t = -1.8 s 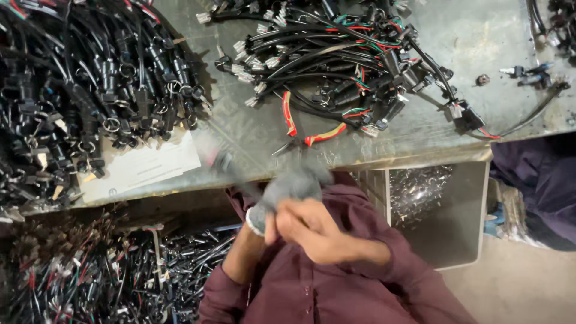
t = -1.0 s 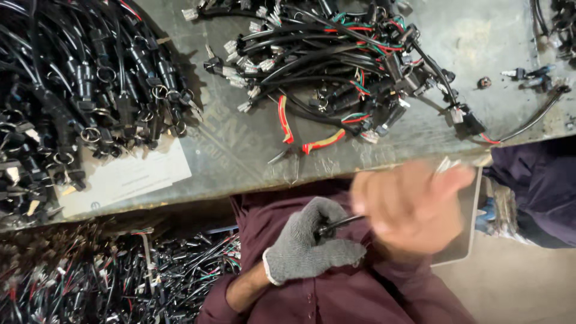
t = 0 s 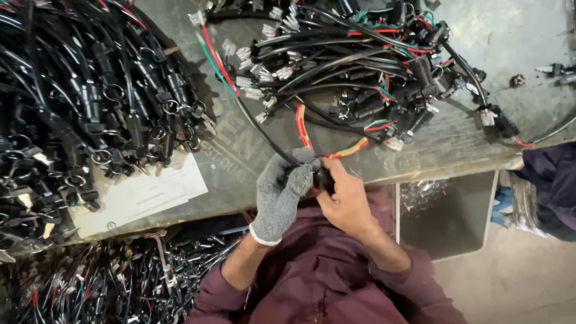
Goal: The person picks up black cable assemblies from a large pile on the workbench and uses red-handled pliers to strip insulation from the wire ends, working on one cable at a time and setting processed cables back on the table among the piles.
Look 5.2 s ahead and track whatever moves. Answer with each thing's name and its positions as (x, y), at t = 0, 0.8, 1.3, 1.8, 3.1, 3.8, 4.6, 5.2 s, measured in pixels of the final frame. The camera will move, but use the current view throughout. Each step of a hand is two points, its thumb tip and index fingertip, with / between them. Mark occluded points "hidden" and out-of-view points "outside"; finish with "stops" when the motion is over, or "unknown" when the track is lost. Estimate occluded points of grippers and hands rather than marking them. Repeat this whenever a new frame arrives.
red and yellow pliers: (320, 148) (320, 148) (320, 148) (320, 148) (351, 150) (313, 151) (317, 161) (313, 154)
black cable with key switch: (270, 144) (314, 134) (342, 129) (286, 158) (310, 108) (311, 116) (321, 105) (329, 127)
left hand: (303, 169)/(303, 153) (327, 170)/(315, 135) (354, 198)/(354, 160) (332, 216)/(335, 204) (274, 167)/(282, 146) (300, 177)/(282, 134) (291, 166)/(281, 130) (298, 175)/(285, 131)
right hand: (316, 190)/(321, 163) (340, 172)/(332, 155) (345, 186)/(334, 185) (335, 220)/(325, 220) (316, 150)/(317, 146) (302, 150)/(302, 135) (309, 171)/(316, 148) (302, 165)/(302, 143)

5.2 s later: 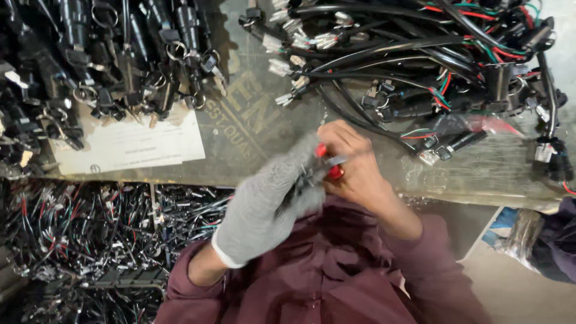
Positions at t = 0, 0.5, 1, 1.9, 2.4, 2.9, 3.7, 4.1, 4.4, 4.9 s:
red and yellow pliers: (329, 162) (320, 142) (318, 113) stops
black cable with key switch: hidden hidden hidden (489, 136) (313, 202) (426, 257) (275, 151) (259, 143) (291, 114) (275, 144)
left hand: (307, 195)/(306, 142) (132, 83)/(29, 36) (345, 157)/(358, 124) (347, 181)/(355, 158) (279, 168)/(322, 150) (389, 268)/(391, 260) (323, 157)/(319, 137) (335, 177)/(319, 129) (333, 172)/(302, 117) (336, 206)/(342, 175)
right hand: (313, 172)/(321, 149) (322, 148)/(341, 111) (453, 56)/(478, 39) (476, 169)/(424, 166) (319, 205)/(329, 195) outside/(488, 281) (333, 175)/(343, 143) (345, 172)/(340, 147) (342, 164)/(335, 153) (327, 197)/(328, 191)

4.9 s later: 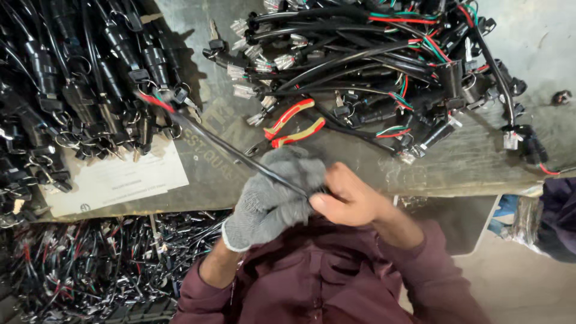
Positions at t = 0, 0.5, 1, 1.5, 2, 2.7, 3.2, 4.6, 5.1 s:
red and yellow pliers: (286, 129) (286, 129) (287, 145) (307, 178) (306, 177) (307, 190) (311, 190) (323, 142) (323, 142)
black cable with key switch: (252, 164) (252, 126) (245, 131) (329, 140) (314, 135) (317, 127) (336, 162) hidden hidden
black cable with key switch: hidden hidden hidden hidden hidden hidden hidden (377, 120) (276, 221)
left hand: (311, 216)/(313, 185) (291, 182)/(295, 161) (251, 196)/(244, 170) (278, 206)/(264, 163) (292, 206)/(262, 156) (275, 197)/(268, 161) (292, 221)/(285, 171) (316, 178)/(321, 156) (251, 180)/(270, 157)
right hand: (310, 207)/(313, 201) (296, 184)/(303, 151) (286, 161)/(292, 130) (300, 172)/(306, 163) (306, 181)/(302, 158) (298, 197)/(310, 174) (293, 184)/(299, 167) (373, 137)/(351, 142) (305, 225)/(303, 215)

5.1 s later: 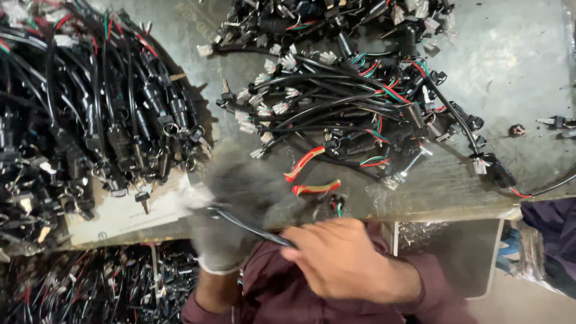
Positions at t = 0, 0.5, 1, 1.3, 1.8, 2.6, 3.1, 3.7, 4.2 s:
black cable with key switch: (275, 238) (320, 228) (378, 232) (287, 154) (258, 173) (237, 185) (250, 184) (245, 191) (249, 201)
left hand: (254, 203)/(269, 184) (299, 245)/(313, 234) (333, 246)/(332, 233) (280, 193)/(304, 179) (288, 189)/(285, 173) (295, 201)/(282, 187) (287, 202)/(280, 174) (294, 205)/(276, 170) (305, 218)/(306, 210)
right hand: (300, 243)/(298, 234) (325, 232)/(314, 215) (567, 200)/(486, 232) (338, 166)/(311, 150) (303, 206)/(307, 181) (313, 204)/(306, 181) (312, 200)/(305, 180) (308, 206)/(303, 181) (307, 212)/(293, 201)

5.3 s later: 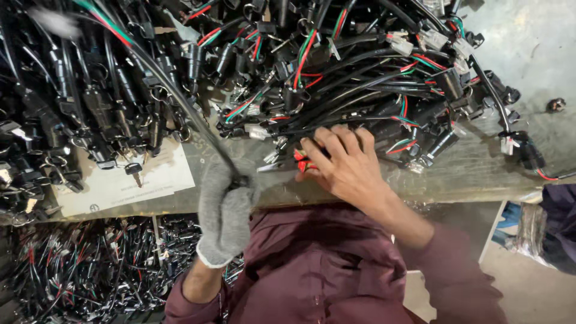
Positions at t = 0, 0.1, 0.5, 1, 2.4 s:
red and yellow pliers: (303, 161) (299, 162) (318, 182) (306, 182) (309, 199)
black cable with key switch: (203, 131) (231, 138) (330, 134) (327, 139) (345, 203)
left hand: (244, 188)/(246, 171) (245, 194)/(240, 178) (277, 201)/(280, 164) (284, 217)/(278, 177) (294, 254)/(304, 193)
right hand: (299, 179)/(308, 143) (300, 176)/(308, 145) (322, 185)/(312, 159) (295, 179)/(310, 166) (290, 201)/(301, 188)

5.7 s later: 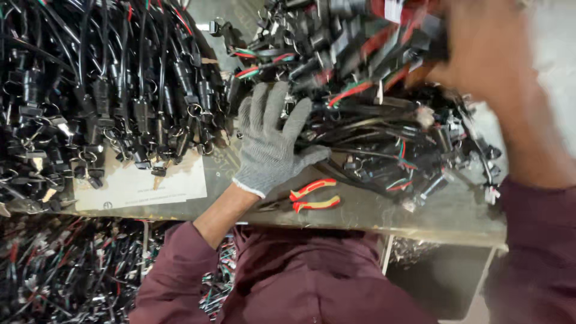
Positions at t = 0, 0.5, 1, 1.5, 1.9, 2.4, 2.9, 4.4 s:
black cable with key switch: hidden hidden hidden hidden hidden (388, 104) (350, 209) (296, 168)
tangled pile of cables with white connectors: (369, 86) (378, 63) (355, 59) (346, 70) (364, 92) stops
stack of aligned key switch cables: (108, 95) (108, 95) (62, 107) (44, 115) (82, 107) (57, 125) stops
left hand: (328, 153)/(307, 102) (324, 135)/(297, 54) (264, 92)/(219, 37) (143, 102)/(138, 95) (208, 133)/(195, 99) (324, 197)/(305, 152) (307, 229)/(314, 213) (298, 199)/(299, 185)
right hand: (420, 72)/outside (346, 147)/(397, 75) (365, 113)/(387, 49) (363, 114)/(382, 51) (413, 59)/(425, 29) (412, 115)/(400, 116) (337, 242)/(319, 246) (310, 215)/(300, 183)

